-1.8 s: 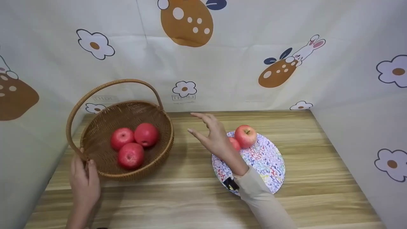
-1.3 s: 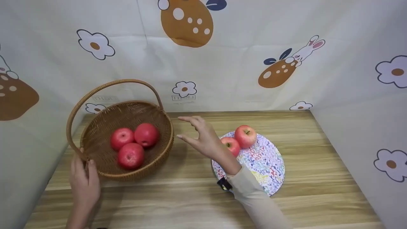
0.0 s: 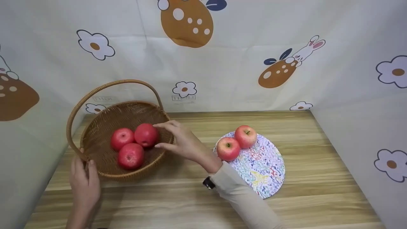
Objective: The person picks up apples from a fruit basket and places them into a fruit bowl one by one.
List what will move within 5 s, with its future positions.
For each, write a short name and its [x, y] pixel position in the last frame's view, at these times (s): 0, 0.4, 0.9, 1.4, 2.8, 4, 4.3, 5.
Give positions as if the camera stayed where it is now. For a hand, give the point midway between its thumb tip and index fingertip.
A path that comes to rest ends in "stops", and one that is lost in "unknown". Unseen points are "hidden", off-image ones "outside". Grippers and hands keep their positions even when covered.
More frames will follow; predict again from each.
right hand: [152, 138] [143, 141] [134, 145] [131, 148] [126, 156] [125, 160] stops

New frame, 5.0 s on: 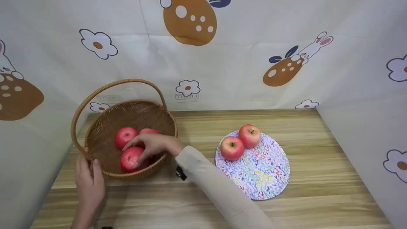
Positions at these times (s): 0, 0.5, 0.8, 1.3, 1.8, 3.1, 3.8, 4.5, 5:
red apple: [133, 160] [132, 159] [132, 158] [131, 155] [132, 153] [133, 140] [135, 140] [139, 139] [144, 141]
right hand: [127, 160] [127, 159] [127, 158] [126, 156] [126, 151] [128, 140] [129, 139] [133, 140] [139, 141]

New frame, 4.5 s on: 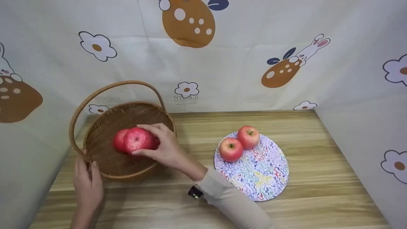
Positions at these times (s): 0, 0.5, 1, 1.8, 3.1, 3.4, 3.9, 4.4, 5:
red apple: [138, 141] [143, 142] [150, 144] [161, 144] [178, 144] [183, 144] [192, 142] [199, 141] [210, 139]
right hand: [133, 142] [138, 143] [144, 144] [156, 144] [175, 143] [180, 144] [189, 142] [197, 140] [208, 140]

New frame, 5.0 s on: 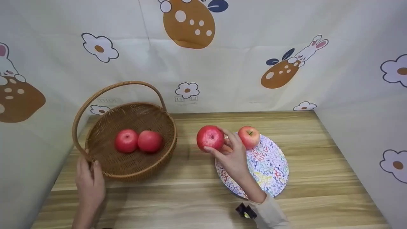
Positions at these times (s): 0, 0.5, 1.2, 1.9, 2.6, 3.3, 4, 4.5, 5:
red apple: [210, 139] [218, 139] [231, 139] [243, 140] [255, 142] [266, 144] [272, 144] stops
right hand: [208, 139] [217, 139] [230, 139] [243, 140] [255, 142] [266, 143] [273, 143] stops

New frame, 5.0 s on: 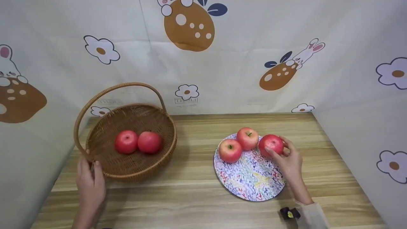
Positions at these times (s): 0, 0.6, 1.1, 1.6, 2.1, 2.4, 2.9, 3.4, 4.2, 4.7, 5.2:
left hand: [89, 157] [89, 157] [89, 157] [89, 157] [89, 157] [89, 157] [89, 157] [89, 156] [85, 155] [78, 152] [75, 145]
right hand: [271, 145] [270, 146] [269, 147] [267, 149] [268, 148] [269, 148] [271, 145] [268, 144] [255, 142] [246, 141] [236, 140]

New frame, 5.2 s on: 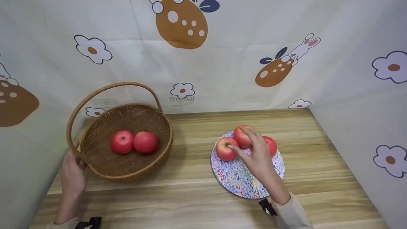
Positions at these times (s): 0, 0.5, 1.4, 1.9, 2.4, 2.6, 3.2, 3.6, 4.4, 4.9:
left hand: [70, 147] [76, 140] stops
right hand: [233, 139] [218, 134] [191, 128] [178, 128] [168, 129] [165, 129] [156, 130] [149, 131] [139, 130] [136, 129]

